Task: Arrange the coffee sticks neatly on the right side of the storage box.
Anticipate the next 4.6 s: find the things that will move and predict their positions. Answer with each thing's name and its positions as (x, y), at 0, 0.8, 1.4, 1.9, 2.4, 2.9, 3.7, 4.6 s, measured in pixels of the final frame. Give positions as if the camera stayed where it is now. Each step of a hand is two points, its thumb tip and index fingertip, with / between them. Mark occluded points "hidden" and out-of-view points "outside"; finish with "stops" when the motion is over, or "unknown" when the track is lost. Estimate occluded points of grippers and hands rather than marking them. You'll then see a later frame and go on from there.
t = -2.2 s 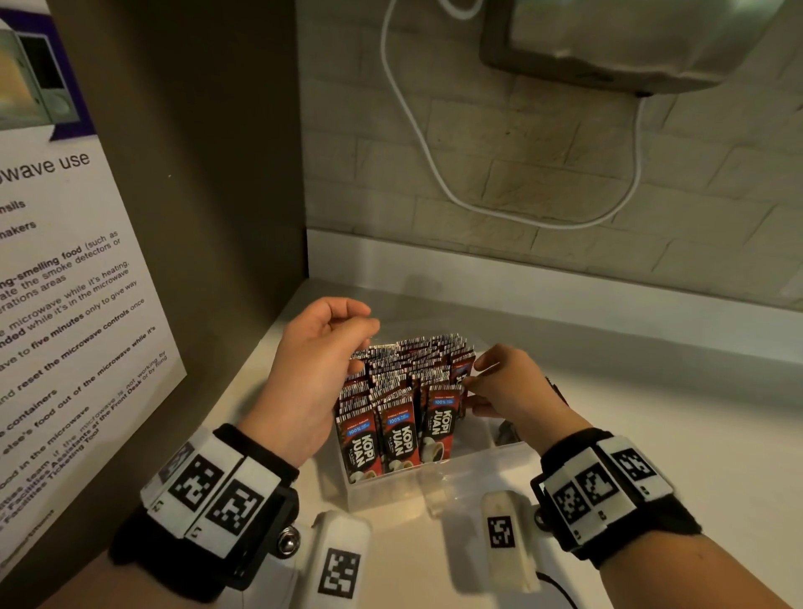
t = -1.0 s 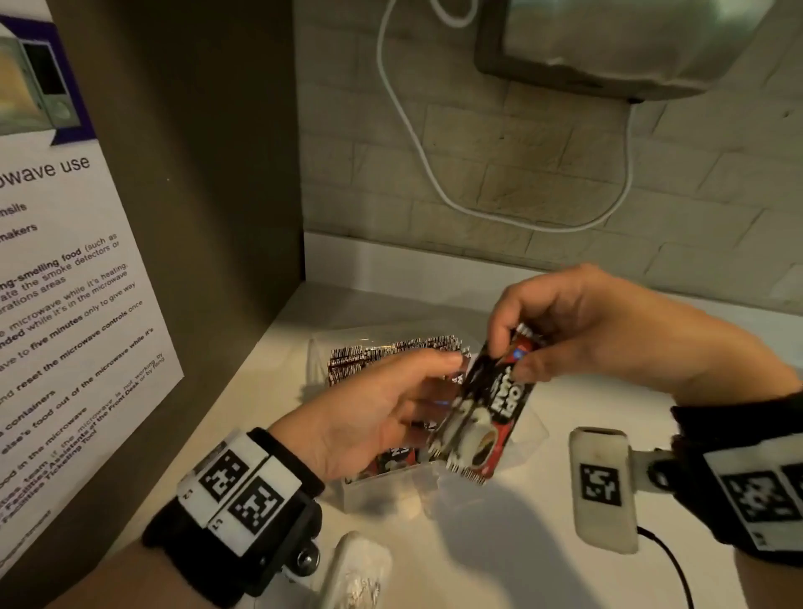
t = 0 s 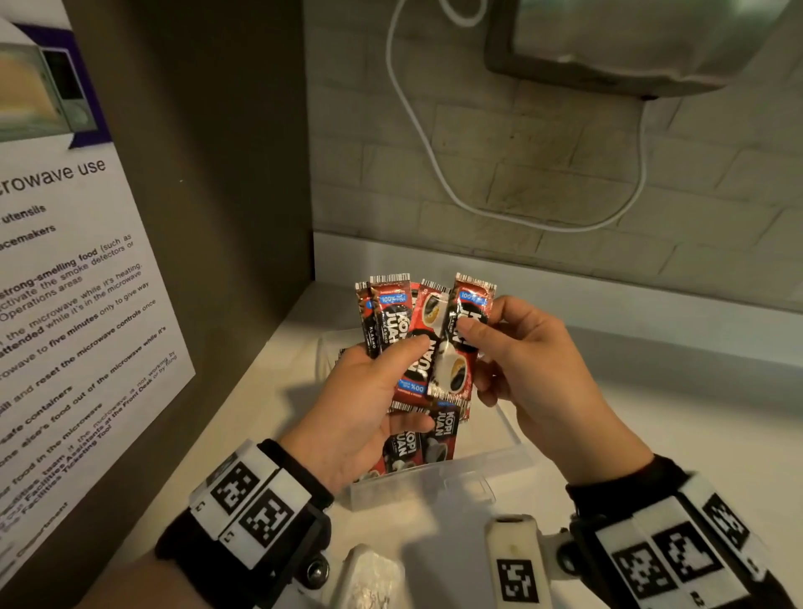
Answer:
small bunch of red coffee sticks: (401, 342) (374, 333) (368, 329) (386, 342) (420, 354) (366, 328) (350, 331) (390, 339)
red and black coffee stick: (460, 339) (524, 310) (468, 389) (468, 390) (470, 401) (470, 401) hidden hidden
red and black coffee stick: (427, 337) (389, 333) (385, 330) (405, 346) (444, 386) (501, 355) (472, 394) (469, 408)
red and black coffee stick: hidden hidden hidden hidden (432, 351) (377, 329) (365, 331) (452, 370)
left hand: (433, 334)/(440, 337) (408, 331)/(412, 333) (393, 326)/(393, 328) (413, 340)/(410, 339) (450, 397)/(447, 377) (385, 310)/(398, 331) (372, 312)/(377, 327) (445, 376)/(431, 364)
right hand: (459, 323)/(471, 333) (515, 332)/(524, 319) (469, 413)/(478, 400) (469, 409)/(486, 391) (458, 371)/(457, 360) (505, 362)/(489, 348) (473, 410)/(480, 393) (467, 337)/(468, 335)

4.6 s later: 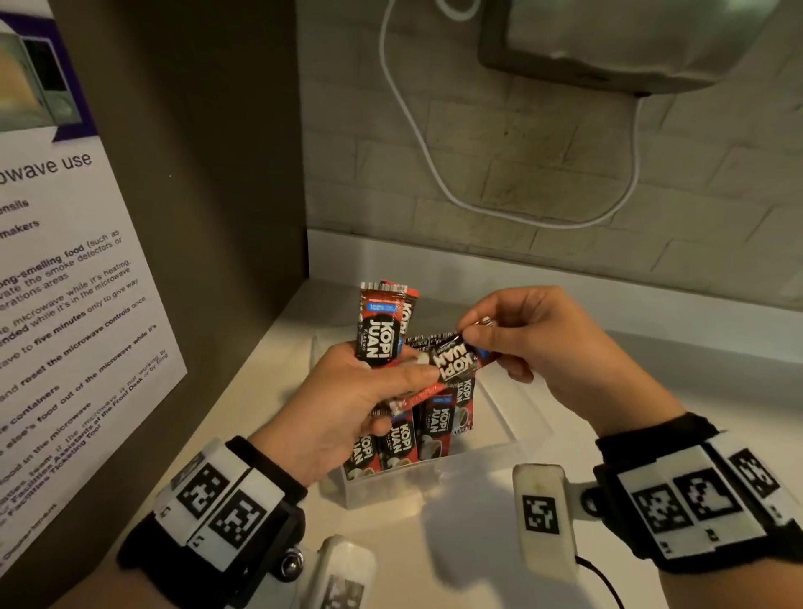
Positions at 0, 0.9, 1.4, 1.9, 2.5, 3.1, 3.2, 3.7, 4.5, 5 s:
clear plastic storage box: (429, 428) (429, 428) (429, 428) (429, 428) (429, 428) (429, 428) (429, 428) (429, 428) (418, 414) (410, 401)
small bunch of red coffee sticks: (384, 337) (350, 330) (358, 337) (374, 333) (360, 324) (392, 337) (395, 339) (459, 351) (467, 411) (459, 402)
red and black coffee stick: (445, 367) (472, 404) (467, 396) (462, 398) (462, 398) hidden hidden hidden hidden hidden
red and black coffee stick: (379, 333) (352, 332) (359, 340) (407, 353) (502, 378) (466, 404) (467, 405) (465, 421) hidden hidden
left hand: (439, 373)/(425, 361) (358, 304)/(377, 317) (363, 313)/(387, 328) (413, 332)/(410, 331) (358, 326)/(380, 329) (402, 370)/(396, 334) (405, 373)/(399, 337) (454, 385)/(429, 338) (338, 464)/(342, 371) (328, 407)/(313, 340)
right hand: (461, 334)/(462, 331) (475, 421)/(470, 400) (473, 415)/(474, 395) (457, 309)/(465, 320) (515, 355)/(511, 356) (472, 392)/(476, 379) (474, 393)/(480, 377) (456, 350)/(455, 343) (482, 414)/(476, 399) (474, 415)/(467, 385)

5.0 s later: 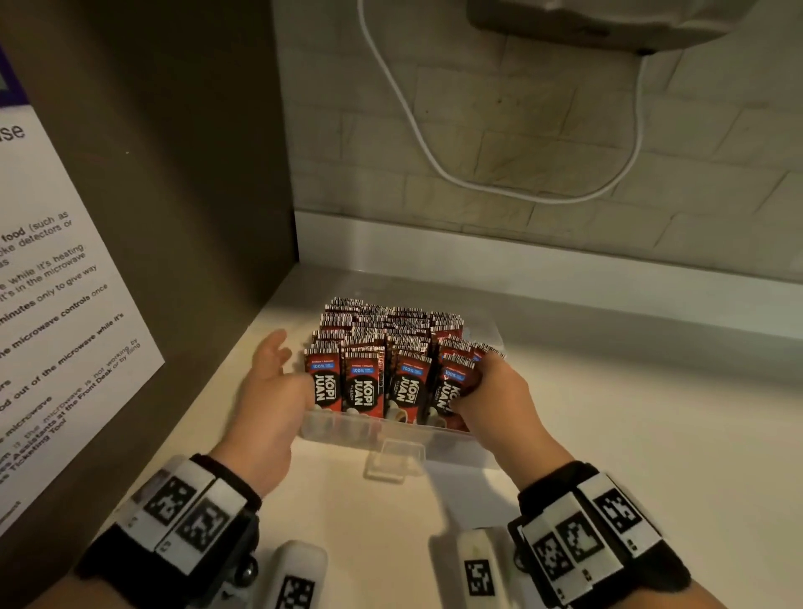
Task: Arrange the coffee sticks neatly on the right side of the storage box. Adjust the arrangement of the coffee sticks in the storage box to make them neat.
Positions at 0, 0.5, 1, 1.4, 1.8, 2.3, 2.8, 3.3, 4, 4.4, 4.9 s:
stack of red coffee sticks: (457, 370) (466, 385) (467, 377) (465, 379) (466, 380) (464, 380) (459, 374) (457, 369) (469, 366) (475, 361) (498, 359)
left hand: (312, 394)/(297, 326) (463, 363)/(472, 372) (462, 345)/(467, 374) (455, 336)/(463, 373) (463, 355)/(467, 376) (452, 332)/(469, 372) (444, 310)/(432, 359) (437, 304)/(432, 359) (479, 298)/(468, 363) (466, 299)/(487, 368) (490, 291)/(501, 354)
right hand: (466, 400)/(459, 369) (497, 345)/(519, 331) (464, 396)/(482, 332) (483, 404)/(474, 332) (478, 369)/(477, 336) (459, 386)/(464, 346) (451, 369)/(466, 339) (463, 385)/(469, 318) (458, 371)/(482, 299) (473, 376)/(485, 306) (469, 413)/(492, 370)

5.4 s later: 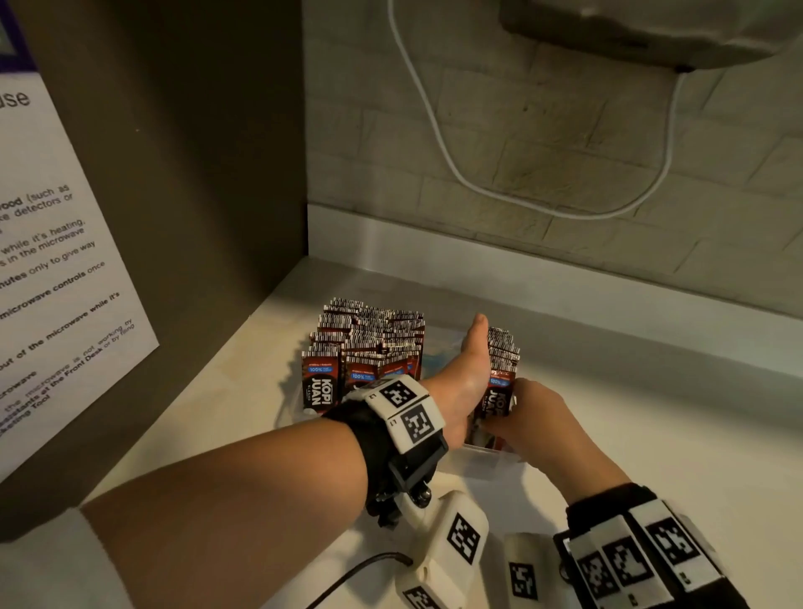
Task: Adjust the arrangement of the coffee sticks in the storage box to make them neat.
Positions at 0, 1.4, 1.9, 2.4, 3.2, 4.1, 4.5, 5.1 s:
small stack of red coffee sticks: (397, 364) (397, 364) (397, 364) (388, 383) (408, 387) (491, 404) (499, 410) (507, 405)
left hand: (493, 306)/(511, 359) (497, 318)/(507, 346) (368, 328)/(379, 303) (374, 366)/(383, 336) (367, 360)/(378, 341) (506, 318)/(496, 342) (514, 304)/(488, 349) (521, 316)/(498, 356)
right hand: (484, 418)/(493, 411) (459, 428)/(510, 371) (424, 359)/(433, 312) (379, 388)/(382, 329) (407, 373)/(403, 349) (478, 397)/(462, 366) (487, 407)/(476, 373) (472, 456)/(469, 392)

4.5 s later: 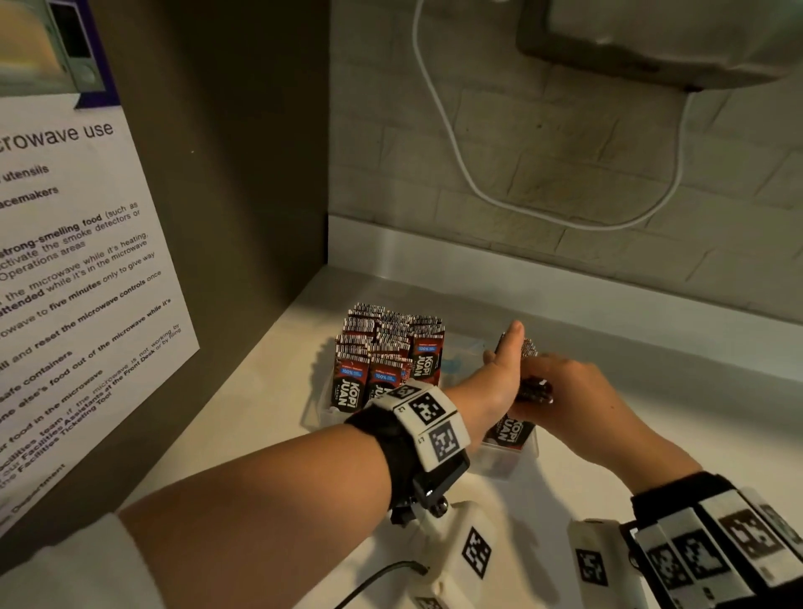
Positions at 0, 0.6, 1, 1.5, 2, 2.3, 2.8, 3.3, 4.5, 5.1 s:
stack of red coffee sticks: (524, 358) (528, 368) (529, 372) (529, 374) (528, 371) (528, 373) (525, 368) (525, 369) (518, 368) (518, 368)
left hand: (535, 311)/(506, 354) (539, 323)/(514, 362) (542, 313)/(515, 353) (543, 320)/(517, 351) (544, 322)/(517, 348) (541, 338)/(499, 344) (523, 351)/(489, 334) (540, 353)/(498, 333) (400, 367)/(415, 310) (399, 384)/(405, 310)
right hand: (508, 410)/(497, 377) (494, 457)/(489, 396) (505, 453)/(492, 391) (490, 448)/(497, 386) (482, 439)/(497, 382) (487, 444)/(496, 386) (503, 445)/(501, 345) (506, 444)/(504, 344) (437, 353)/(433, 301) (428, 348)/(419, 317)

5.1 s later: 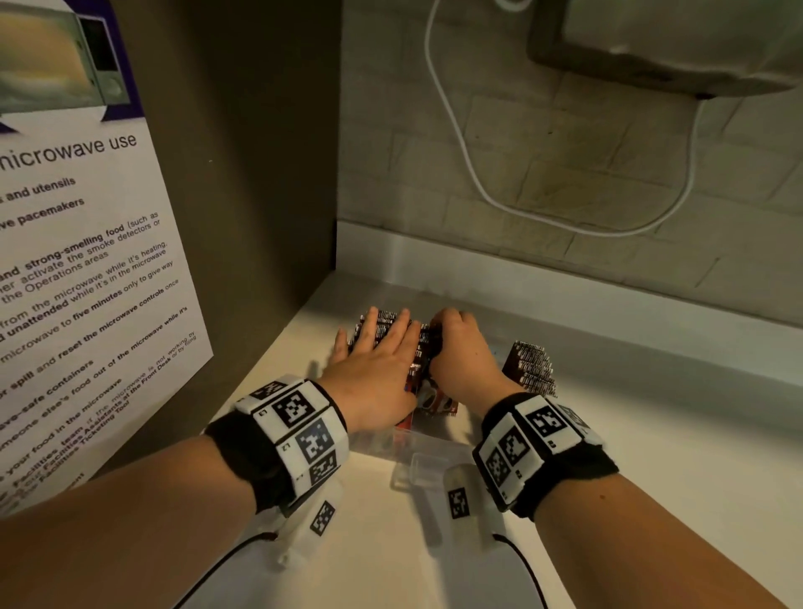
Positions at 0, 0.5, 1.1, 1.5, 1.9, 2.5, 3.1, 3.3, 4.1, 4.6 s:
bundle of red coffee sticks: (430, 367) (431, 371) (433, 378) (432, 375) (443, 372) (456, 371) (454, 370) (451, 368) (453, 365) (460, 361)
left hand: (412, 391)/(417, 317) (409, 390)/(418, 319) (405, 395)/(432, 322) (412, 393)/(422, 323) (417, 397)/(418, 322) (450, 287)/(455, 295) (444, 303)/(471, 335) (440, 307)/(470, 342) (450, 307)/(485, 343) (457, 317)/(491, 347)
right hand: (440, 354)/(430, 324) (434, 347)/(426, 327) (443, 346)/(437, 328) (445, 351)/(434, 332) (466, 352)/(457, 330) (462, 351)/(457, 338) (470, 356)/(461, 337) (470, 355)/(464, 337) (445, 356)/(454, 331) (449, 365)/(457, 329)

